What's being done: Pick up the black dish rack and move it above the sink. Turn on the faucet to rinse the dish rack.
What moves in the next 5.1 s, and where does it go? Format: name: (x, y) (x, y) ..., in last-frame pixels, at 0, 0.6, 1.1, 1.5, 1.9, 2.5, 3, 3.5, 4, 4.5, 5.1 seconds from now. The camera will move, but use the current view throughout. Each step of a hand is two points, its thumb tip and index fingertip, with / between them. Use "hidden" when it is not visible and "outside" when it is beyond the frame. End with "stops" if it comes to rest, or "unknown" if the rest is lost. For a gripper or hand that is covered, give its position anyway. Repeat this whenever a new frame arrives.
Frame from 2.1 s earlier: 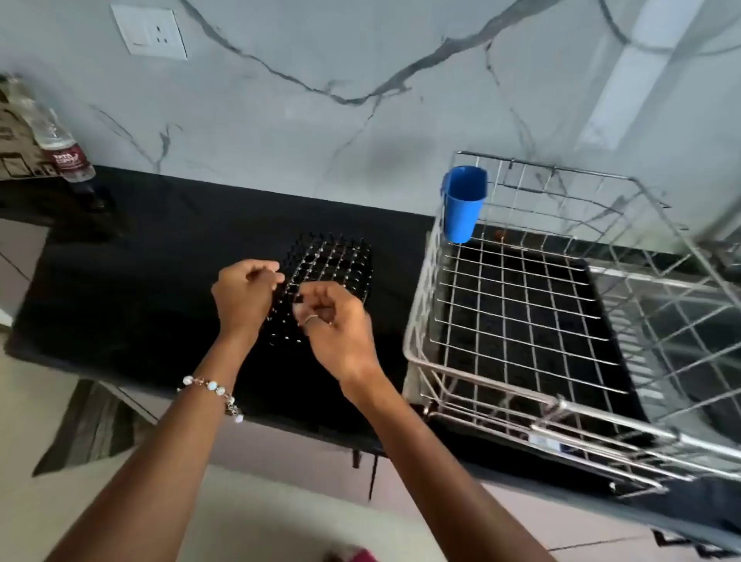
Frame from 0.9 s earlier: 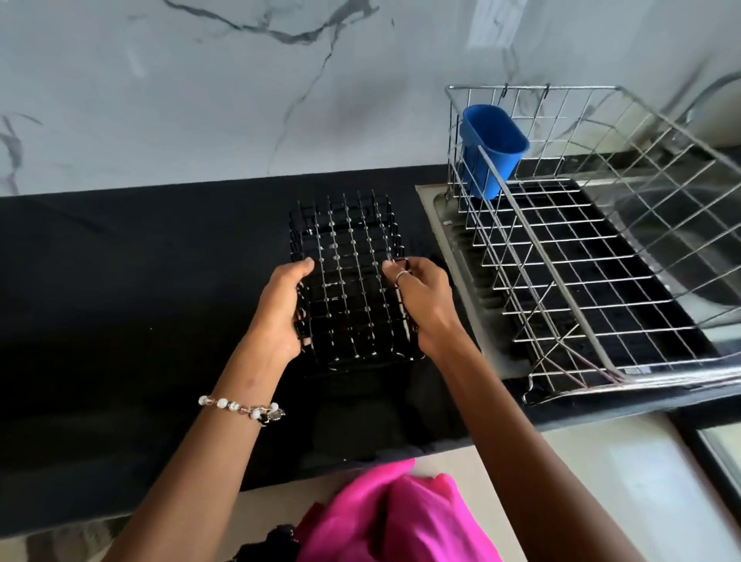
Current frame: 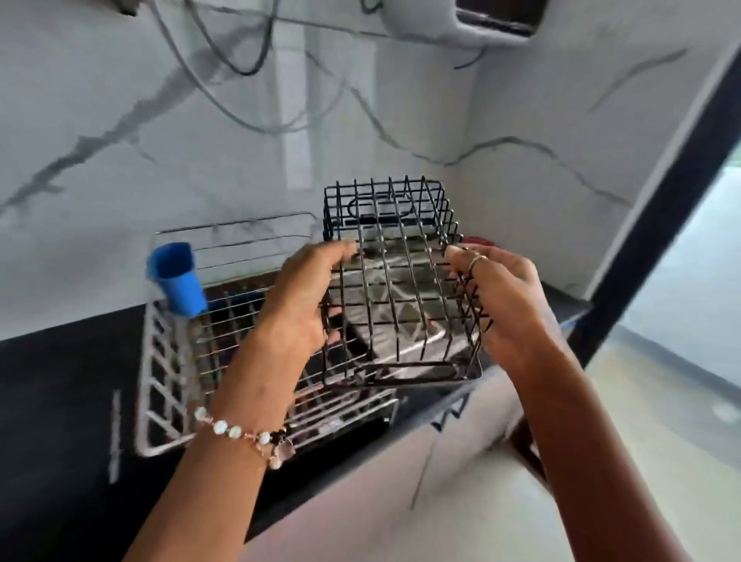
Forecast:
black wire dish rack: (397, 278) (526, 268) (483, 256) (441, 263) (426, 267) (416, 269) (413, 271) (421, 275) (430, 277) (419, 275) (414, 274)
left hand: (358, 249)/(354, 256) (520, 242)/(507, 241) (466, 235)/(457, 245) (421, 247)/(415, 255) (399, 259)/(399, 269) (392, 260)/(389, 274) (387, 264)/(387, 276) (400, 267)/(395, 277) (426, 267)/(418, 270) (426, 271)/(414, 271) (422, 271)/(411, 270)
right hand: (446, 248)/(440, 252) (572, 253)/(565, 254) (504, 237)/(500, 240) (449, 249)/(447, 250) (408, 236)/(397, 225) (402, 243)/(386, 231) (395, 246)/(378, 243) (410, 228)/(403, 232) (415, 226)/(408, 231) (409, 233)/(402, 238) (407, 231)/(402, 237)

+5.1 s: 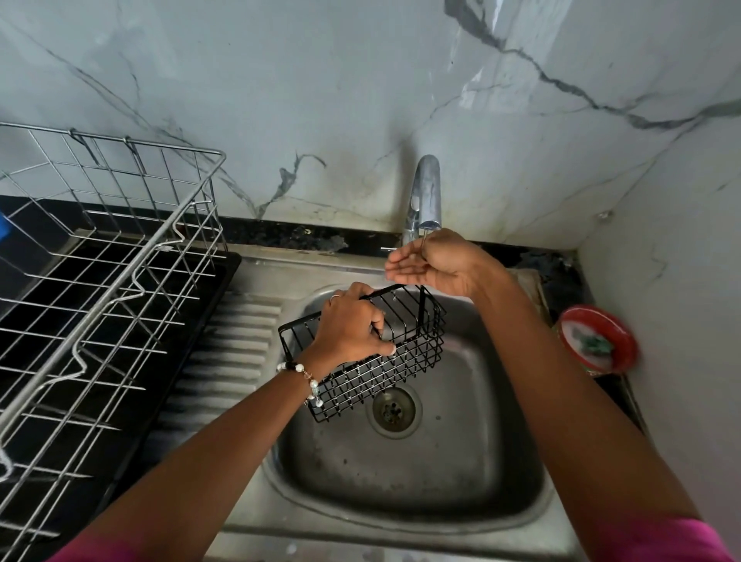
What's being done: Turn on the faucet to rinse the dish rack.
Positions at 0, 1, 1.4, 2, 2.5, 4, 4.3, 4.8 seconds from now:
black wire dish rack: (365, 351) (366, 356) (360, 348) (369, 351) (370, 351) (390, 349) stops
left hand: (396, 348)/(382, 333) (390, 340)/(372, 333) (388, 333)/(367, 327) (366, 340)/(343, 335) (364, 345)/(346, 341) (408, 348)/(372, 298) (404, 352)/(376, 304) (407, 352)/(381, 299)
right hand: (409, 261)/(395, 265) (405, 264)/(384, 261) (423, 256)/(406, 257) (414, 260)/(394, 261) (413, 257)/(395, 258) (429, 259)/(418, 257) (425, 255)/(407, 255) (423, 259)/(405, 262)

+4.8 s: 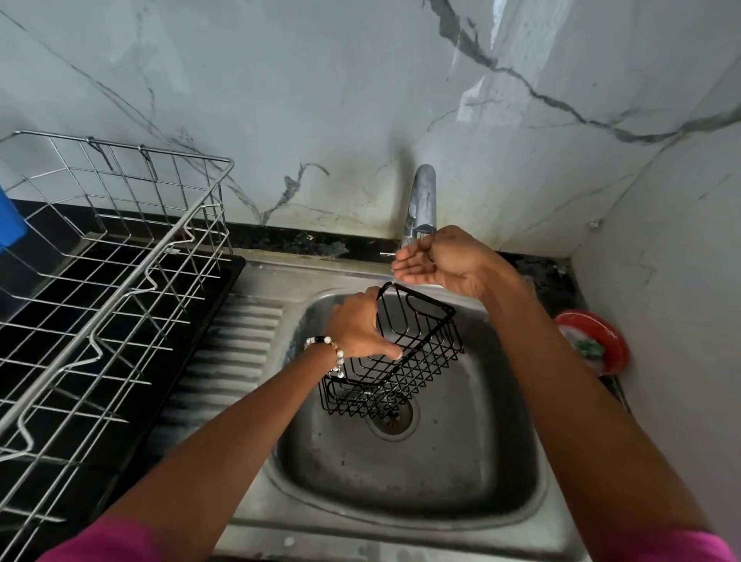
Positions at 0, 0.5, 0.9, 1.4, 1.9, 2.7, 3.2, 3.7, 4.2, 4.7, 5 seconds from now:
black wire dish rack: (391, 352) (386, 349) (382, 348) (379, 351) (378, 351) (390, 354) (394, 338) (403, 337) (394, 332) (386, 340) (377, 340)
left hand: (404, 352)/(380, 302) (397, 346)/(370, 299) (389, 339)/(353, 306) (381, 335)/(345, 312) (376, 333)/(342, 306) (360, 348)/(328, 319) (381, 343)/(351, 284) (383, 349)/(358, 295) (371, 349)/(342, 300) (361, 351)/(327, 315) (353, 350)/(319, 319)
right hand: (420, 262)/(403, 265) (417, 264)/(398, 267) (419, 272)/(404, 275) (423, 276)/(411, 280) (421, 268)/(408, 273) (395, 300)/(394, 289) (403, 305)/(392, 297) (432, 260)/(412, 260) (421, 266)/(405, 270) (420, 277)/(402, 280) (416, 277)/(397, 278)

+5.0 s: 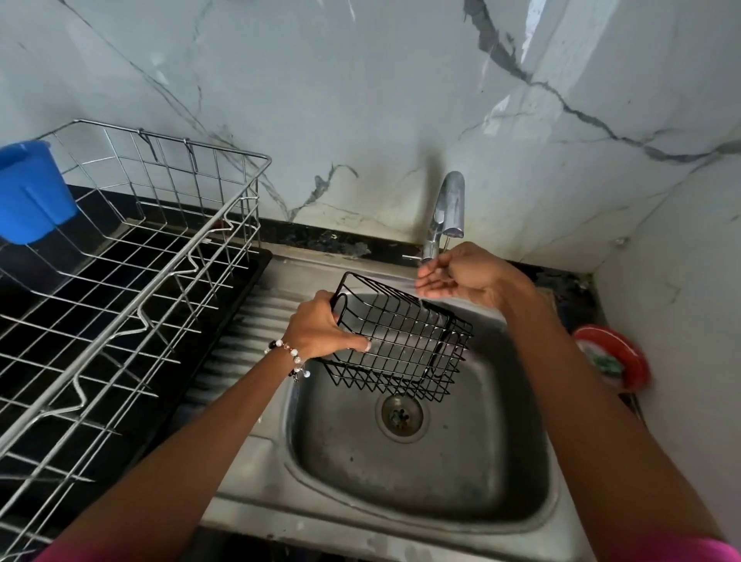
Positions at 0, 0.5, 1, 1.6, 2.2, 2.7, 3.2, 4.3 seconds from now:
black wire dish rack: (396, 338) (392, 340) (391, 338) (390, 344) (419, 327) (395, 347) (383, 338) (394, 343)
left hand: (373, 346)/(341, 314) (363, 352)/(336, 311) (360, 351)/(334, 305) (357, 356)/(331, 317) (381, 353)/(360, 281) (385, 370)/(368, 307) (374, 367)/(336, 315) (392, 374)/(358, 345)
right hand: (439, 279)/(420, 279) (430, 280)/(416, 282) (433, 284)/(420, 286) (419, 325)/(417, 322) (427, 322)/(412, 314) (413, 304)/(406, 294) (430, 262)/(414, 264) (428, 314)/(431, 281)

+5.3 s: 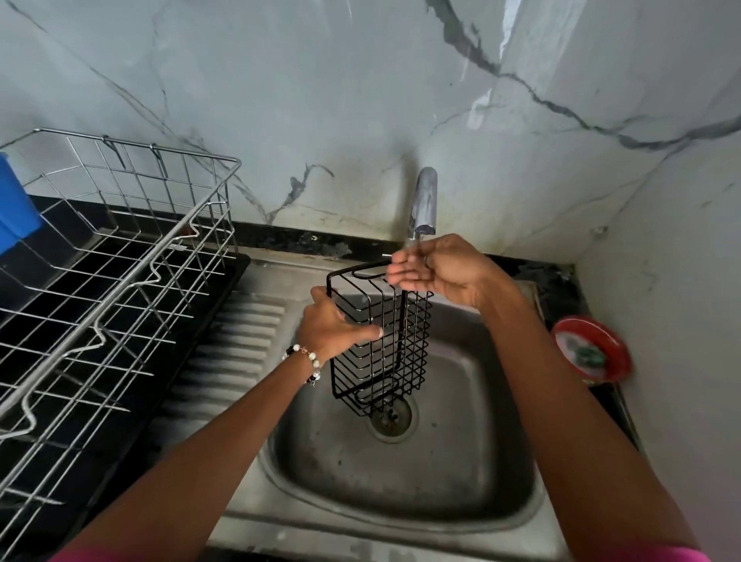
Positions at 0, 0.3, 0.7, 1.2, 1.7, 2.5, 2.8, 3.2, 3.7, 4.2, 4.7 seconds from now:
black wire dish rack: (380, 336) (380, 334) (391, 344) (411, 349) (413, 348) (369, 329) (371, 331) (373, 330) (375, 320) (369, 309) (367, 302)
left hand: (383, 330)/(334, 299) (383, 321)/(333, 299) (380, 316)/(342, 298) (400, 311)/(369, 290) (399, 312)/(369, 297) (347, 307)/(314, 298) (352, 306)/(316, 297) (354, 304)/(318, 296) (357, 303)/(320, 293) (345, 304)/(312, 292) (341, 298)/(311, 296)
right hand: (412, 267)/(395, 264) (418, 268)/(402, 264) (422, 267)/(403, 261) (422, 265)/(403, 260) (436, 268)/(412, 259) (417, 272)/(399, 272) (418, 272)/(399, 270) (417, 267)/(399, 267) (412, 280)/(389, 277) (423, 277)/(404, 276) (416, 285)/(396, 285)

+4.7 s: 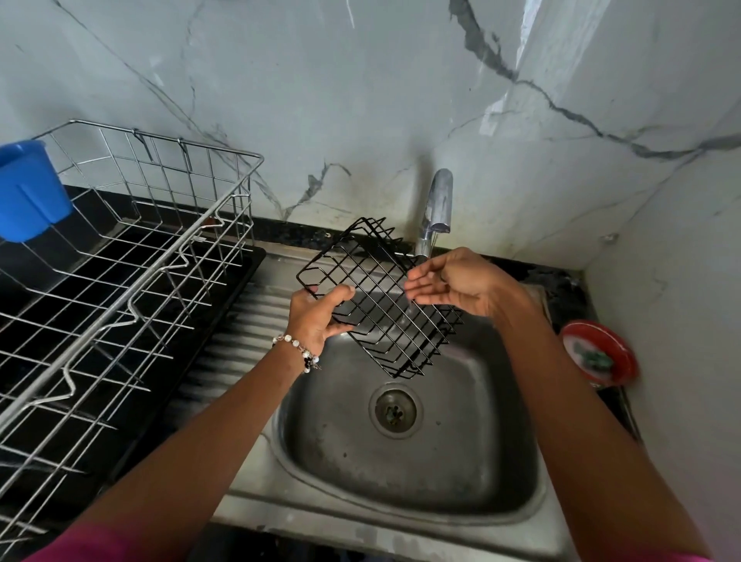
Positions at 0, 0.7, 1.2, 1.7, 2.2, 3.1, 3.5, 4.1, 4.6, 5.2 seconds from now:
black wire dish rack: (379, 298) (363, 289) (352, 287) (355, 286) (372, 292) (401, 344) (438, 342) (487, 316) (491, 329) (470, 307)
left hand: (354, 292)/(324, 289) (337, 288)/(316, 292) (326, 282)/(302, 284) (325, 277)/(303, 280) (328, 299)/(317, 288) (332, 331)/(340, 328) (370, 317)/(389, 316) (406, 299)/(425, 299) (395, 280)/(428, 298) (374, 263)/(401, 274)
right hand: (429, 282)/(409, 281) (435, 281)/(415, 276) (431, 287)/(414, 285) (438, 285)/(420, 283) (439, 272)/(429, 304) (478, 325)/(463, 309) (434, 269)/(417, 267) (433, 257)/(415, 257) (428, 264)/(409, 260) (426, 274)/(403, 273)

